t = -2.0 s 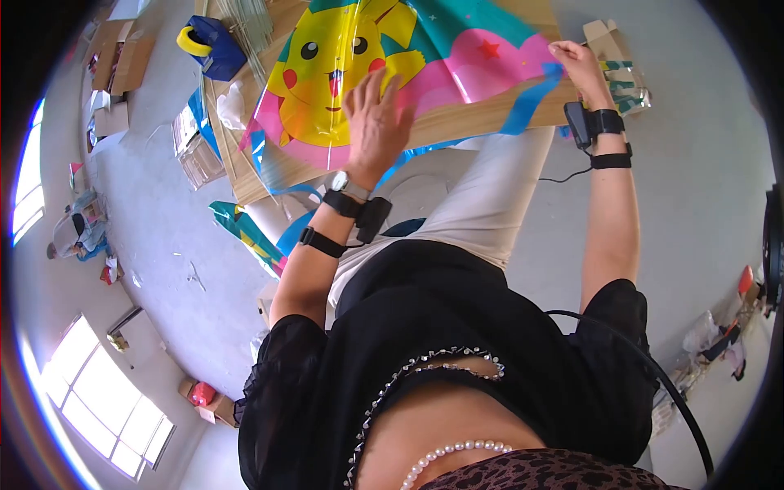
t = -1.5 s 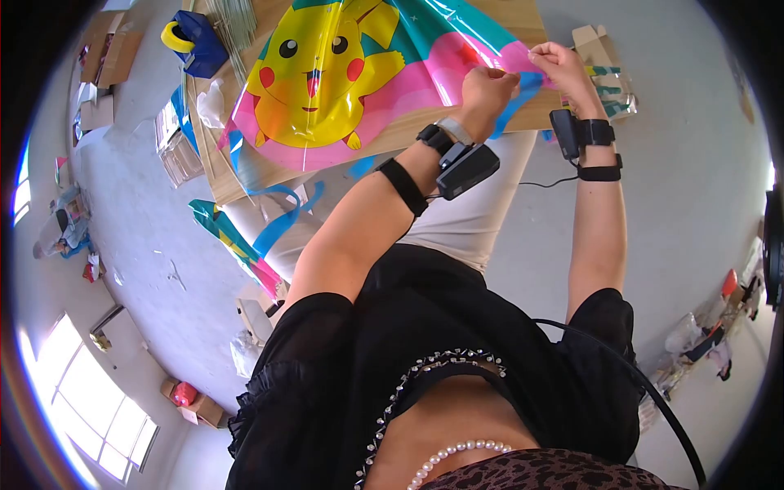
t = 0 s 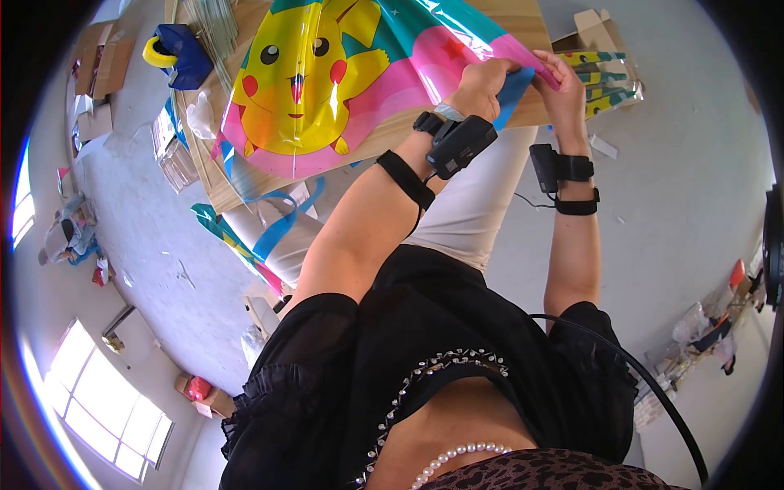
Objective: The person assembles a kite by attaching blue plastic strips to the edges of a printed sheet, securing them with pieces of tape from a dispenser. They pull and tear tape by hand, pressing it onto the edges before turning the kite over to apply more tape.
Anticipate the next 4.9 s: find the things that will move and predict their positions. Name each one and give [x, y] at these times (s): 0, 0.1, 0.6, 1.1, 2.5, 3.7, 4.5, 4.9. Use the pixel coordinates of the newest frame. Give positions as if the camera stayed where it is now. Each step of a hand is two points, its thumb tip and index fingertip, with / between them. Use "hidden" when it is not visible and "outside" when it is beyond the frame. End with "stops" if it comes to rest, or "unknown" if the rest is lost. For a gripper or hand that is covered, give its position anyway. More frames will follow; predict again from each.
Pikachu-printed kite sheet: [316, 67] [317, 68] [312, 71] [297, 82] hidden [284, 139] [284, 139] [296, 99]
blue plastic strip: [510, 98] [512, 98] [511, 98] [512, 96] [352, 215] [358, 184] [368, 169] [367, 171]
left hand: [514, 60]/[519, 68] [515, 58]/[520, 67] [513, 49]/[517, 57] [513, 38]/[515, 45] [304, 228]/[313, 226] [328, 188]/[339, 189] [304, 180]/[302, 172] [349, 135]/[344, 101]

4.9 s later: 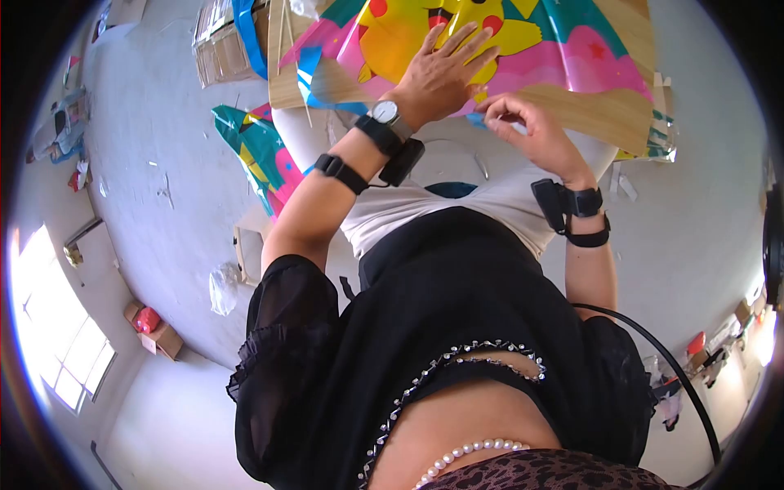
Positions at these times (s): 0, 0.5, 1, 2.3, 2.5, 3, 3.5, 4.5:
Pikachu-printed kite sheet: [453, 24] [485, 28] [502, 43] [489, 52] stops
blue plastic strip: [477, 119] [501, 118] [506, 126] [505, 110] [506, 112] [507, 127] [502, 129] [500, 124]
left hand: [485, 79]/[499, 50] [540, 62]/[547, 25] [487, 87]/[496, 45] [480, 101]/[480, 62] [507, 118]/[495, 98] [507, 125]/[502, 123] [502, 125]/[500, 122] [496, 114]/[496, 123]
right hand: [492, 124]/[489, 120] [521, 130]/[519, 129] [525, 135]/[525, 132] [514, 107]/[509, 104] [517, 102]/[510, 102] [532, 97]/[513, 106] [513, 119]/[515, 102] [502, 87]/[507, 84]

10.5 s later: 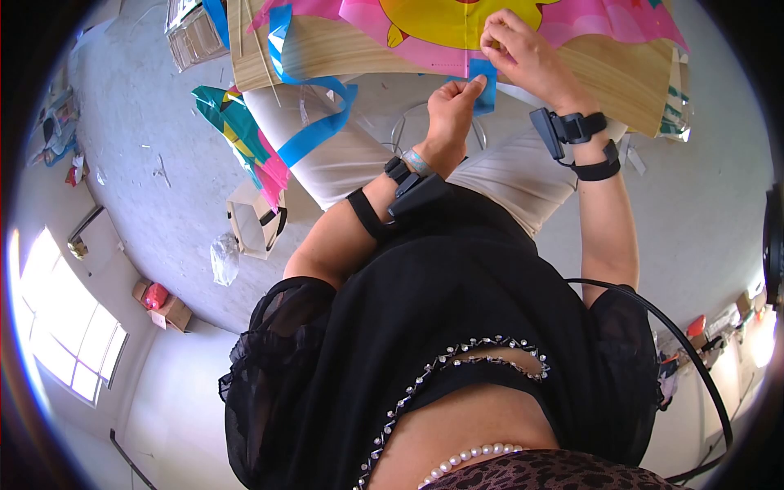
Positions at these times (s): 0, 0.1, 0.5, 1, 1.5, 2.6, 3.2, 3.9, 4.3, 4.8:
Pikachu-printed kite sheet: [463, 16] [463, 16] [463, 16] [463, 16] [463, 16] [463, 16] [463, 16] [463, 16] outside outside
blue plastic strip: [486, 91] [486, 90] [486, 91] [486, 91] [487, 91] [480, 74] [475, 68] [468, 67] [451, 81] [451, 81]
blue plastic strip: [345, 105] [345, 105] [345, 105] [345, 105] [345, 105] [345, 105] [345, 105] [345, 105] [345, 105] [334, 85]
left hand: [481, 76]/[478, 90] [482, 76]/[478, 90] [483, 76]/[478, 90] [483, 75]/[479, 89] [481, 75]/[478, 90] [489, 81]/[483, 90] [481, 70]/[477, 75] [453, 129]/[448, 109] [293, 82]/[297, 73] [244, 25]/[244, 16]
right hand: [485, 48]/[491, 41] [485, 48]/[490, 41] [486, 48]/[490, 40] [486, 50]/[489, 42] [486, 51]/[490, 42] [502, 31]/[507, 21] [500, 55]/[504, 9] [518, 36]/[499, 7] [420, 16]/outside [295, 22]/[273, 9]

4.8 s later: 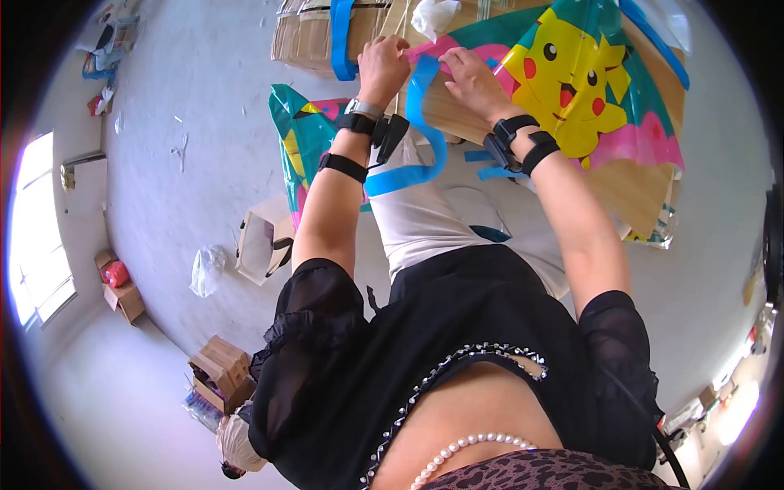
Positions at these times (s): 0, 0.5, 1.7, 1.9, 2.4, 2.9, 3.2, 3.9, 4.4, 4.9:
Pikachu-printed kite sheet: [568, 86] [557, 75] [561, 76] [564, 78] [568, 80] [574, 107] stops
blue plastic strip: [435, 141] [443, 139] [444, 136] [445, 134] [445, 116] [449, 134] [486, 149] [539, 185] [539, 187] [531, 192]
left hand: [404, 53]/[404, 46] [417, 53]/[419, 46] [413, 45]/[409, 43] [413, 48]/[412, 41] [418, 57]/[412, 42] [425, 45]/[425, 48] [486, 126]/[493, 130] [564, 190]/[563, 185] [567, 199]/[564, 193] [559, 195]/[557, 189]
right hand: [448, 77]/[440, 56] [441, 63]/[432, 52] [459, 45]/[456, 41] [462, 44]/[459, 40] [475, 34]/[473, 31] [503, 72]/[499, 60] [519, 142]/[515, 136] [581, 195]/[604, 172] [583, 190]/[592, 179] [577, 182]/[575, 177]

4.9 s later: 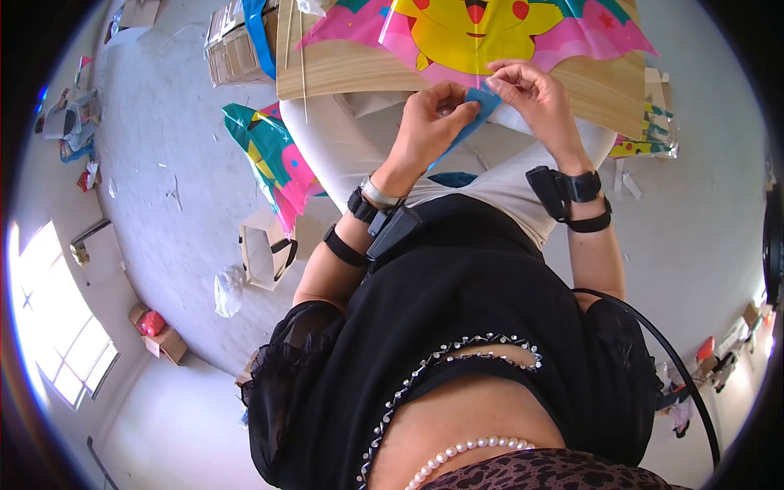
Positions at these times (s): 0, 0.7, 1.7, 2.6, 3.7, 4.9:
blue plastic strip: [473, 120] [478, 134] [464, 131] [467, 118] [465, 105] [465, 116]
left hand: [476, 107]/[475, 102] [479, 122]/[478, 124] [467, 101]/[466, 106] [464, 96]/[461, 103] [461, 92]/[458, 99] [458, 92]/[457, 100]
right hand: [494, 85]/[493, 82] [498, 100]/[496, 100] [471, 72]/[477, 66] [476, 67]/[479, 64] stops

